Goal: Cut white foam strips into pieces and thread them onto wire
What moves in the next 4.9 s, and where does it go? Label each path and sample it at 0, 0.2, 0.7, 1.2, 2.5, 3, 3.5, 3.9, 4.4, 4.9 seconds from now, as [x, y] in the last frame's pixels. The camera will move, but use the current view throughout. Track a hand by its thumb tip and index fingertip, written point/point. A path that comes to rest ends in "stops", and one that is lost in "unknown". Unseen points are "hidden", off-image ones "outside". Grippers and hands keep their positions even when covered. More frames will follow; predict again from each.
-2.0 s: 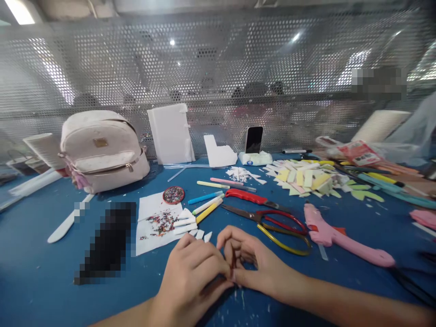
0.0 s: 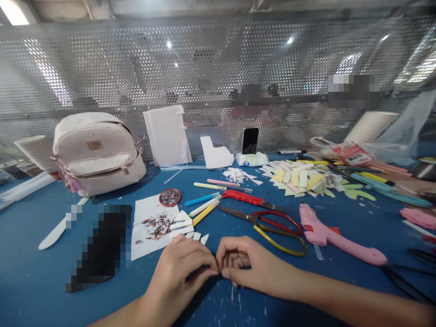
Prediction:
thin green wire: hidden hidden hidden hidden [216, 260] [220, 267] [220, 270] [220, 271] [220, 271] hidden
left hand: [218, 263]/[218, 270] [215, 262]/[218, 272] [210, 261]/[217, 270] [218, 269]/[220, 279] [206, 265]/[214, 263] [210, 263]/[217, 263] [212, 265]/[218, 264] [211, 266]/[218, 264] [207, 266]/[219, 265] [210, 270]/[218, 268]
right hand: [224, 279]/[222, 271] [225, 280]/[222, 275] [227, 287]/[225, 286] [215, 282]/[221, 279] [217, 254]/[224, 253] [220, 267]/[226, 267] [217, 271]/[222, 267] [217, 272]/[223, 269] [216, 270]/[224, 271] [216, 275]/[222, 274]

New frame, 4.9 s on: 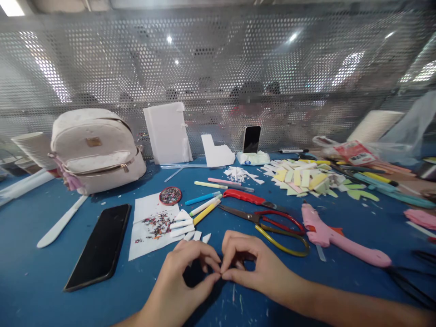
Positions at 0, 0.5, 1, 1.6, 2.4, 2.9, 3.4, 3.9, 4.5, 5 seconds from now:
left hand: [211, 270]/[220, 269] [211, 269]/[211, 272] [214, 268]/[212, 274] [213, 268]/[222, 268] [220, 277]/[231, 289] [226, 278]/[236, 295] [227, 280]/[239, 297] [218, 269]/[231, 284] [213, 265]/[228, 280] [214, 265]/[225, 280]
right hand: [217, 277]/[224, 275] [219, 271]/[219, 248] [216, 285]/[222, 276] [219, 264]/[226, 264] [217, 270]/[223, 269] [223, 280]/[225, 283] [221, 278]/[224, 281] [219, 269]/[221, 269] [228, 215]/[227, 224] [227, 264]/[227, 264]

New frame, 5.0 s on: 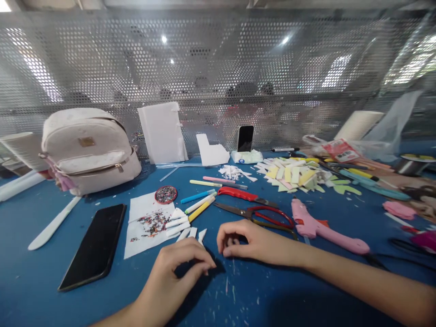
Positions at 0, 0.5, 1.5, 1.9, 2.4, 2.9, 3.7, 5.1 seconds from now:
thin green wire: hidden hidden hidden hidden hidden hidden [138, 237] [205, 274]
left hand: [208, 257]/[217, 270] [210, 260]/[220, 273] [211, 265]/[219, 278] [209, 265]/[220, 278] [210, 265]/[219, 278] [197, 246]/[205, 254] [149, 200]/[157, 203] [199, 257]/[206, 267]
right hand: [220, 256]/[221, 257] outside outside outside outside outside [252, 307]/[255, 312] [222, 271]/[234, 269]

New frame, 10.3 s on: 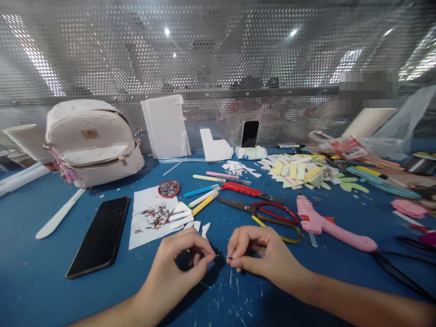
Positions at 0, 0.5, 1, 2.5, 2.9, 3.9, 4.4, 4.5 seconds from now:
thin green wire: [210, 267] [211, 269] [211, 269] [221, 264] [221, 264] [222, 267] stops
small purple bead: [230, 258] [230, 258] [230, 257] [226, 263] [226, 263] [224, 265] stops
left hand: [207, 254]/[214, 263] [209, 257]/[216, 265] [210, 258]/[217, 266] [216, 262]/[221, 271] [216, 260]/[221, 271] [223, 263]/[229, 271] [226, 265]/[230, 274] [225, 264]/[231, 274]
right hand: [227, 266]/[241, 263] [226, 267]/[240, 262] [226, 264]/[240, 260] [223, 266]/[232, 264] [223, 266]/[233, 264] [222, 269]/[230, 268] [219, 276]/[225, 270] [219, 277]/[225, 269]

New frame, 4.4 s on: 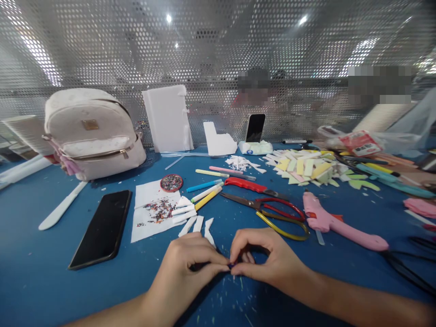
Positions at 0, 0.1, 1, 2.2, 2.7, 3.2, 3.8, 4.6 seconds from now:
thin green wire: [229, 267] [229, 267] [228, 263] [219, 250] [223, 255] [224, 257] [219, 255] [215, 252]
small purple bead: [230, 265] [231, 265] [229, 261] [221, 250] [224, 254] hidden hidden hidden
left hand: [232, 262]/[236, 271] [231, 261]/[237, 271] [225, 257]/[234, 267] [213, 248]/[219, 256] [215, 255]/[225, 255] [220, 254]/[227, 261] [212, 252]/[221, 258] [209, 247]/[217, 255]
right hand: [225, 273]/[231, 267] [225, 274]/[231, 266] [229, 263]/[235, 266] [234, 248]/[241, 250] [231, 250]/[235, 256] [229, 252]/[234, 258] [230, 259]/[237, 255] [233, 249]/[233, 251]

